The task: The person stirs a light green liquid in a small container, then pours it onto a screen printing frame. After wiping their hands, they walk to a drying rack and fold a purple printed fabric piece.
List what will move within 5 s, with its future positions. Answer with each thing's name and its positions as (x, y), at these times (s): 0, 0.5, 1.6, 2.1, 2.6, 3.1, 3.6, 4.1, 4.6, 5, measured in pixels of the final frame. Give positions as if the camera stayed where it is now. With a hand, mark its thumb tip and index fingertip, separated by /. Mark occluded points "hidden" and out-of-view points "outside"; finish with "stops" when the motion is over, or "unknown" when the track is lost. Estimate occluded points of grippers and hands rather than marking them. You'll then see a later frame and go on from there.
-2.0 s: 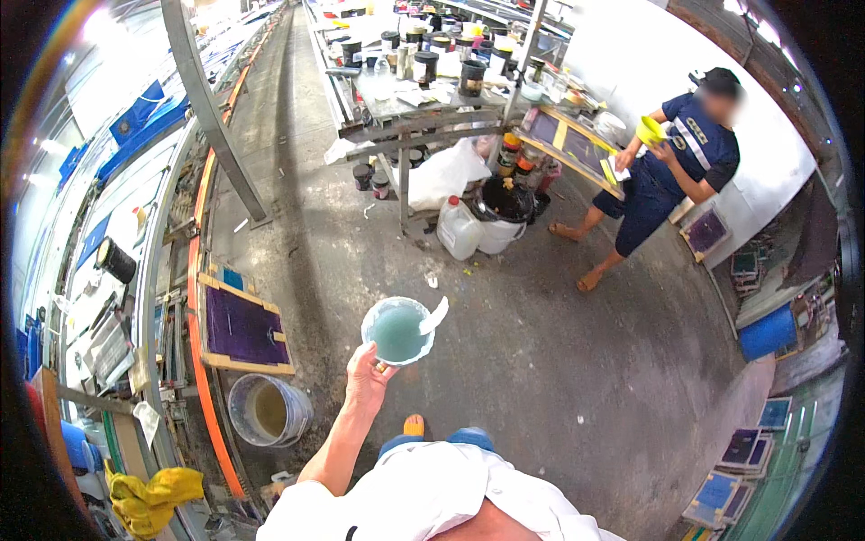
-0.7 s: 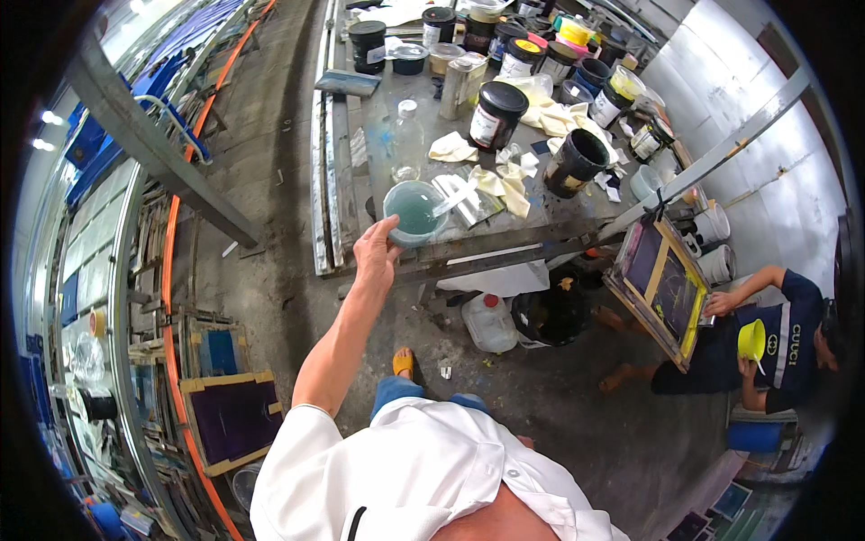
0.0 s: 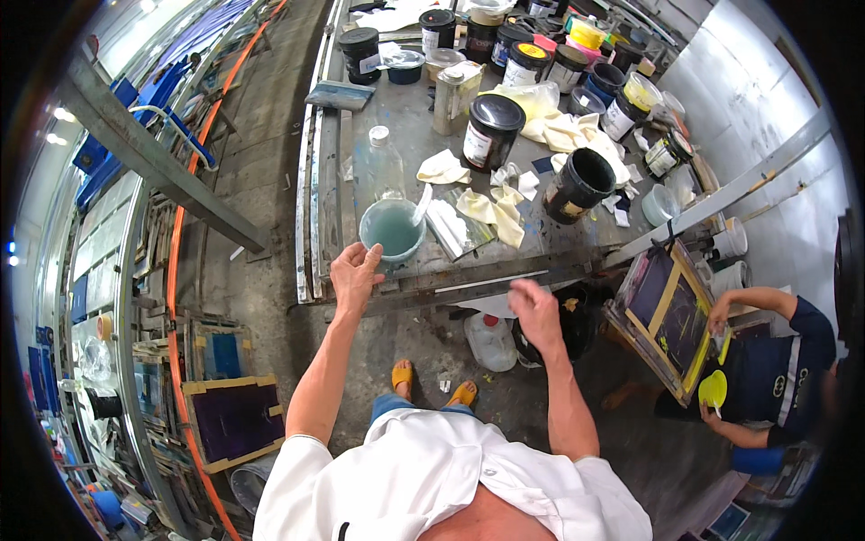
small cream cloth rag: (442, 168) (442, 170) (455, 330) (473, 346) (506, 342) (471, 359) (485, 338) (463, 364) (483, 344) (509, 317)
left hand: (379, 246)/(367, 243) (397, 297)/(326, 259) (461, 329)/(380, 293) (472, 344)/(408, 326) (458, 356)/(312, 352) (462, 360)/(367, 355) (464, 368)/(345, 330) (464, 374)/(376, 334) (462, 377)/(331, 312) (329, 325)/(427, 288)
right hand: (513, 294)/(512, 287) (460, 176)/(461, 162) (457, 344)/(458, 317) (461, 353)/(463, 335) (504, 328)/(493, 332) (450, 367)/(449, 346) (483, 316)/(471, 323) (445, 371)/(448, 366) (477, 322)/(464, 334) (499, 320)/(509, 301)

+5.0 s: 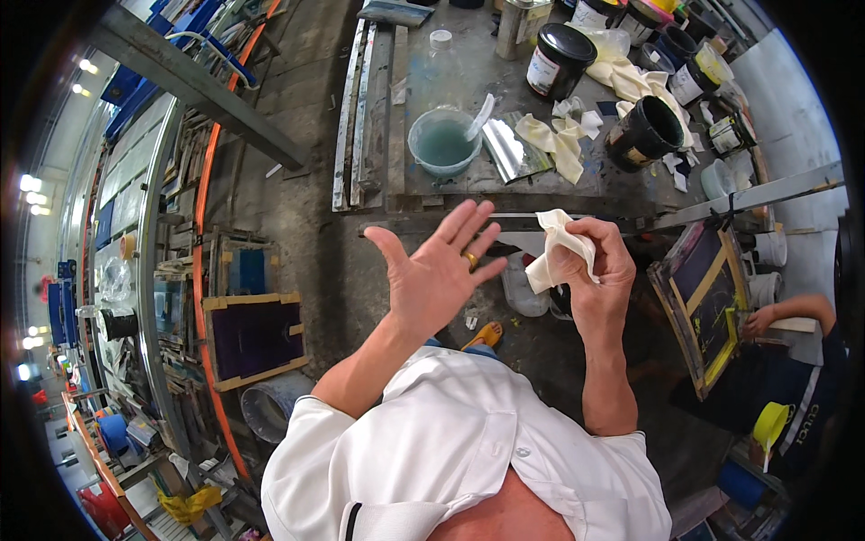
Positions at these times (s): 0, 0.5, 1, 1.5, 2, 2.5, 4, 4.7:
small cream cloth rag: (560, 250) (485, 257) (580, 241) (511, 268) (506, 269) (556, 248) (554, 256) (554, 282)
left hand: (361, 229)/(475, 204) (396, 235)/(504, 233) (400, 243)/(488, 237) (419, 246)/(499, 256) (431, 250)/(508, 251) (417, 249)/(497, 244) (409, 238)/(493, 236) (481, 285)/(479, 258)
right hand: (553, 248)/(566, 228) (508, 287)/(486, 255) (576, 240)/(580, 222) (517, 276)/(504, 257) (500, 269)/(502, 255) (556, 234)/(553, 237) (556, 241)/(553, 243) (557, 274)/(552, 262)

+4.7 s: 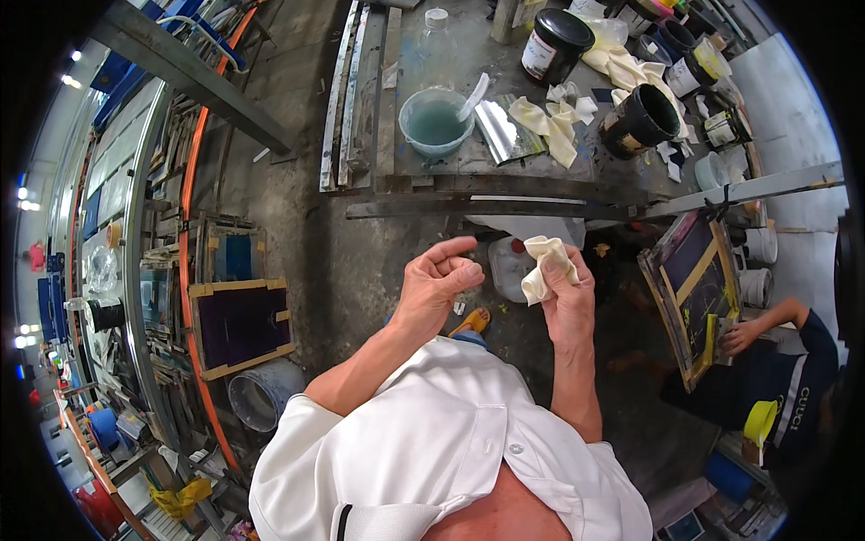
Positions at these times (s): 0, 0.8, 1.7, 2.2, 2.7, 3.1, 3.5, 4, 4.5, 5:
small cream cloth rag: (546, 266) (524, 272) (508, 257) (555, 245) (515, 237) (519, 261) (520, 244) (548, 244) (516, 246) (548, 153)
left hand: (471, 268)/(470, 241) (440, 245)/(506, 259) (481, 284)/(502, 258) (415, 249)/(493, 241) (447, 286)/(484, 239) (471, 309)/(472, 229) (490, 310)/(490, 240) (474, 276)/(470, 240) (432, 265)/(439, 282) (416, 264)/(420, 281)
right hand: (550, 258)/(544, 245) (522, 269)/(528, 251) (493, 245)/(496, 240) (555, 219)/(542, 233) (508, 225)/(505, 233) (536, 233)/(513, 239) (508, 231)/(504, 243) (544, 220)/(530, 237) (502, 227)/(502, 243) (528, 147)/(545, 133)

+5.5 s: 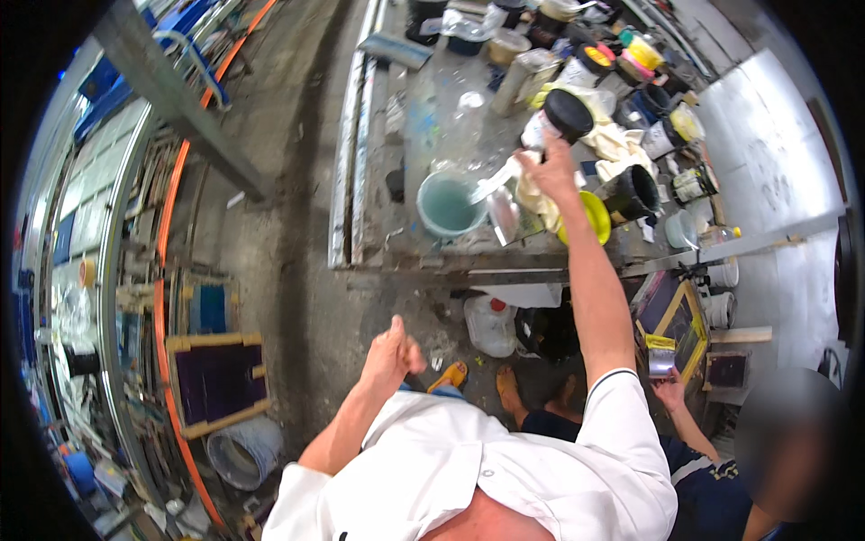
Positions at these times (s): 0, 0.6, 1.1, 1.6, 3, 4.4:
left hand: (394, 319)/(402, 347) (384, 306)/(437, 283) (408, 350)/(426, 291) (370, 345)/(403, 290) (437, 481)/(469, 420) (290, 466)/(357, 438)
right hand: (517, 156)/(544, 128) (438, 309)/(459, 282) (443, 274)/(435, 297) (413, 296)/(416, 289) (493, 400)/(476, 421) (354, 402)/(356, 421)

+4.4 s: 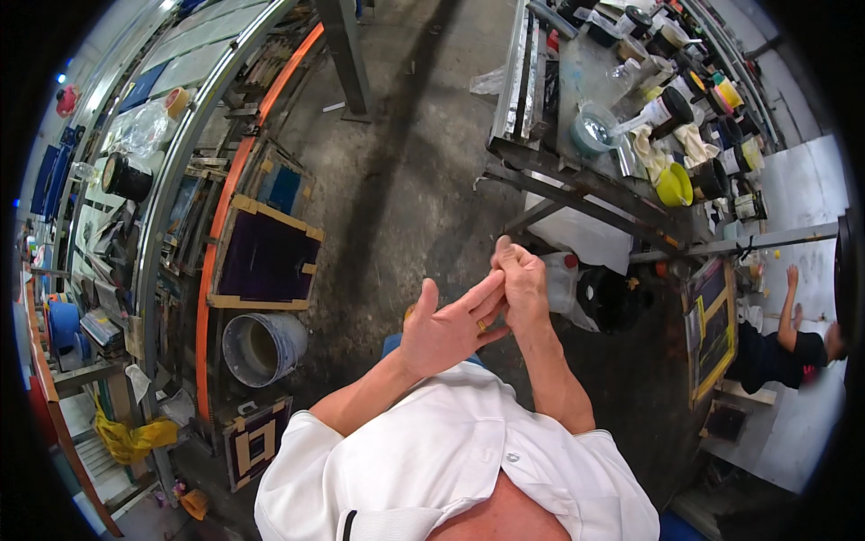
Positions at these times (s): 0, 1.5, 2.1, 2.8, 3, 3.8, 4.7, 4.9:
left hand: (425, 278)/(501, 274) outside outside outside outside outside outside (157, 540)/(152, 534)
right hand: (508, 238)/(495, 265) (380, 534)/(351, 516) outside outside outside outside (165, 537)/(172, 538) (155, 530)/(160, 531)

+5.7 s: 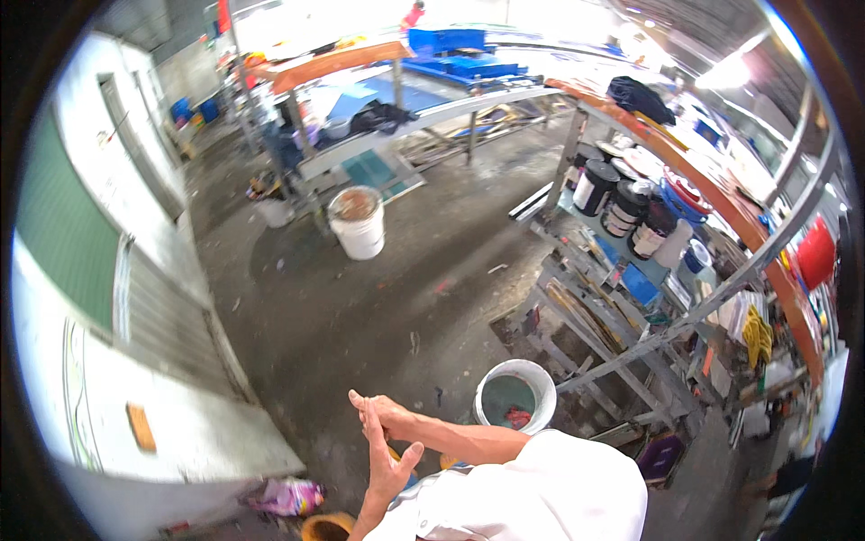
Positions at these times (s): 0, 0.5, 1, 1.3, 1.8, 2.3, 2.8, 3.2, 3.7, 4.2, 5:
left hand: (421, 445)/(370, 402) (331, 261)/(322, 243) (385, 176)/(415, 179) (452, 167)/(458, 170) (477, 146)/(484, 156) (539, 117)/(546, 124) (577, 119)/(581, 114) (580, 111)/(578, 116) (601, 102)/(607, 112) (609, 111)/(610, 113) (618, 102)/(616, 106)
right hand: (355, 391)/(368, 419) (337, 267)/(330, 262) (403, 184)/(409, 175) (482, 169)/(458, 175) (470, 134)/(478, 136) (547, 131)/(546, 138) (577, 116)/(567, 116) (594, 100)/(582, 106) (603, 90)/(599, 94) (619, 120)/(619, 128) (634, 130)/(634, 134)

